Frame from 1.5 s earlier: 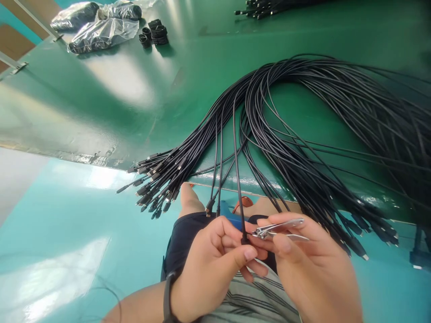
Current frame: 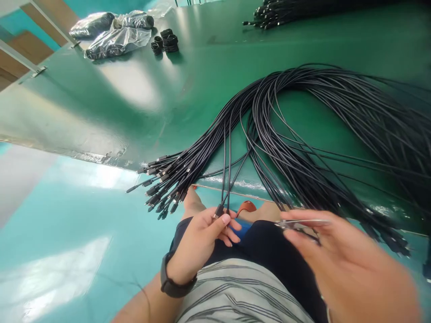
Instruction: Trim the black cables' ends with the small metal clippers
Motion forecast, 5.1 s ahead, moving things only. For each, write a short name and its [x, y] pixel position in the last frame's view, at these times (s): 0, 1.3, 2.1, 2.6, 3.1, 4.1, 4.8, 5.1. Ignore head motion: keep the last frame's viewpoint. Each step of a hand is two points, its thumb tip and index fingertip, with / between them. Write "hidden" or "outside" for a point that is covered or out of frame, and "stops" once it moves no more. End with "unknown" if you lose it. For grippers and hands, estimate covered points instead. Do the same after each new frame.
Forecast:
small metal nail clippers: [300, 225] [265, 207] [263, 210] [262, 212] [291, 207] [270, 201] [268, 204] [271, 202]
few black cables with plugs: [224, 199] [239, 201] [236, 201] [238, 201] [241, 203] [244, 197] stops
left hand: [231, 211]/[236, 218] [252, 220]/[252, 226] [256, 220]/[240, 227] [253, 217]/[251, 221] [250, 212]/[257, 218] [257, 213]/[259, 217] [261, 214]/[242, 219] [263, 217]/[243, 222]
right hand: [287, 229]/[288, 216] [265, 201]/[261, 201] [258, 207]/[258, 205] [256, 211]/[254, 209] [286, 210]/[285, 200] [270, 195]/[267, 194] [266, 200]/[263, 200] [271, 197]/[266, 196]

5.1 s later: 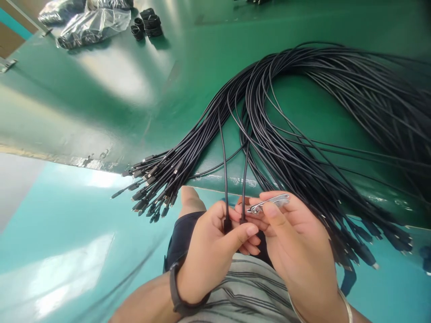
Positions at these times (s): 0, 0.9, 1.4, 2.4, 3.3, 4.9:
small metal nail clippers: [267, 205] [258, 213] [257, 209] [258, 217] [258, 214] [297, 207]
few black cables with plugs: [235, 205] [233, 208] [235, 208] [234, 213] [235, 214] hidden
large bundle of black cables: [189, 151] [189, 151] [189, 151] [189, 151] [189, 151] [172, 147]
left hand: [258, 222]/[237, 227] [242, 226]/[249, 238] [243, 229]/[252, 239] [253, 240]/[227, 239] [252, 234]/[229, 239] [173, 155]/[170, 142]
right hand: [266, 200]/[261, 198] [258, 210]/[253, 205] [254, 204]/[250, 202] [254, 215]/[253, 208] [257, 209]/[253, 206] [291, 215]/[286, 212]

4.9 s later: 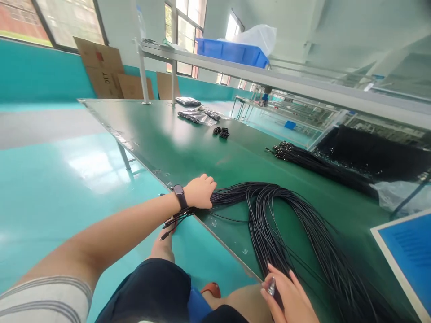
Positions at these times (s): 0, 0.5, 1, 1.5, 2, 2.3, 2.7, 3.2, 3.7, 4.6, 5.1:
small metal nail clippers: [271, 287] [273, 286] [274, 284] [276, 288] [275, 289] [277, 290] [275, 301] [228, 262] [242, 264] [247, 256] [250, 258]
black cable with plug: hidden hidden hidden hidden hidden hidden hidden [216, 246] [224, 248] [236, 247] [235, 246]
small bunch of black cables: hidden hidden hidden hidden [191, 234] [205, 247] [206, 252] [202, 247] [217, 244] stops
left hand: [213, 201]/[214, 193] [220, 175]/[220, 169] [217, 214]/[218, 206] [227, 203]/[225, 198] [208, 232]/[210, 220] [226, 234]/[219, 235] [216, 246]/[202, 247] [199, 243]/[201, 233] [228, 257]/[230, 263] [236, 270]/[240, 270] [232, 252]/[241, 267]

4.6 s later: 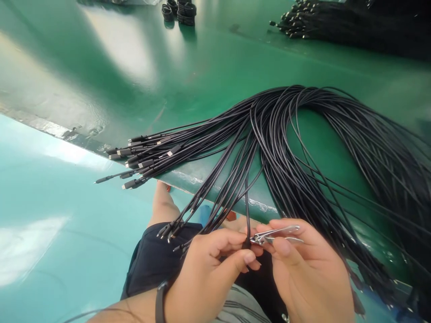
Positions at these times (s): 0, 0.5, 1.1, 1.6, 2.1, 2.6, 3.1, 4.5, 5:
small metal nail clippers: [271, 236] [275, 234] [269, 235] [265, 236] [312, 240] [289, 296] [278, 295] [284, 304] [281, 313]
black cable with plug: [248, 224] [247, 242] [245, 226] [247, 230] [263, 243] [281, 259] stops
small bunch of black cables: [219, 211] [219, 211] [219, 211] [219, 211] [209, 227] [223, 260] [232, 276] [228, 278] [234, 281]
left hand: [253, 252]/[259, 249] [242, 240]/[263, 257] [258, 246]/[237, 254] [255, 258]/[246, 263] [205, 248]/[208, 240] [236, 291]/[234, 292] [254, 305]/[258, 304] [268, 316]/[257, 307] outside/[265, 298]
right hand: [273, 232]/[275, 228] [283, 227]/[278, 225] [269, 231]/[268, 229] [265, 233]/[260, 231] [301, 243]/[303, 232] [282, 288]/[279, 278] [283, 291]/[277, 285] [289, 300]/[283, 292] [274, 314]/[275, 302]

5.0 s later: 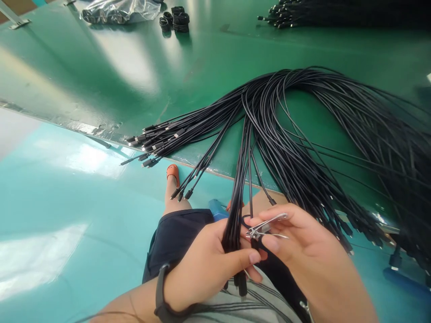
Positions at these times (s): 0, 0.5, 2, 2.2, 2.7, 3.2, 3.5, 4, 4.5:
small metal nail clippers: [264, 227] [290, 239] [262, 231] [266, 229] [259, 228] [258, 223] stops
small bunch of black cables: [234, 226] [229, 224] [224, 225] [224, 226] [220, 226] [221, 222] stops
left hand: [263, 252]/[259, 236] [237, 237]/[242, 244] [251, 241]/[250, 240] [253, 242]/[252, 243] [250, 242]/[253, 246] [249, 237]/[250, 242] [248, 239]/[248, 246] [251, 241]/[244, 247] [256, 240]/[237, 235]
right hand: [258, 228]/[260, 222] [283, 247]/[288, 222] [262, 229]/[265, 226] [268, 226]/[267, 224] [264, 228]/[260, 223] [260, 219]/[259, 219] [260, 218]/[258, 217] [262, 215]/[258, 214] [263, 221]/[262, 220]

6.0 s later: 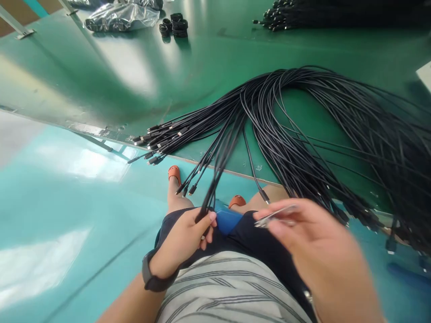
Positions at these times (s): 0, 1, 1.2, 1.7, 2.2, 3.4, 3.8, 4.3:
small metal nail clippers: [273, 218] [264, 210] [263, 210] [261, 212] [262, 215] [256, 216] [328, 185] [257, 226]
small bunch of black cables: [209, 199] [222, 213] [222, 213] [222, 214] [217, 215] [221, 215] [218, 217] [224, 220]
left hand: [217, 210]/[215, 226] [249, 224]/[245, 232] [248, 224]/[245, 229] [248, 224]/[245, 231] [241, 228]/[241, 234] [255, 239]/[243, 224] [240, 232]/[247, 227] [254, 251]/[252, 250]
right hand: [251, 220]/[255, 213] [265, 212]/[263, 207] [262, 209]/[261, 204] [257, 209]/[258, 206] [267, 218]/[263, 210] [256, 216]/[255, 214] [304, 190]/[306, 183] [250, 229]/[251, 226]

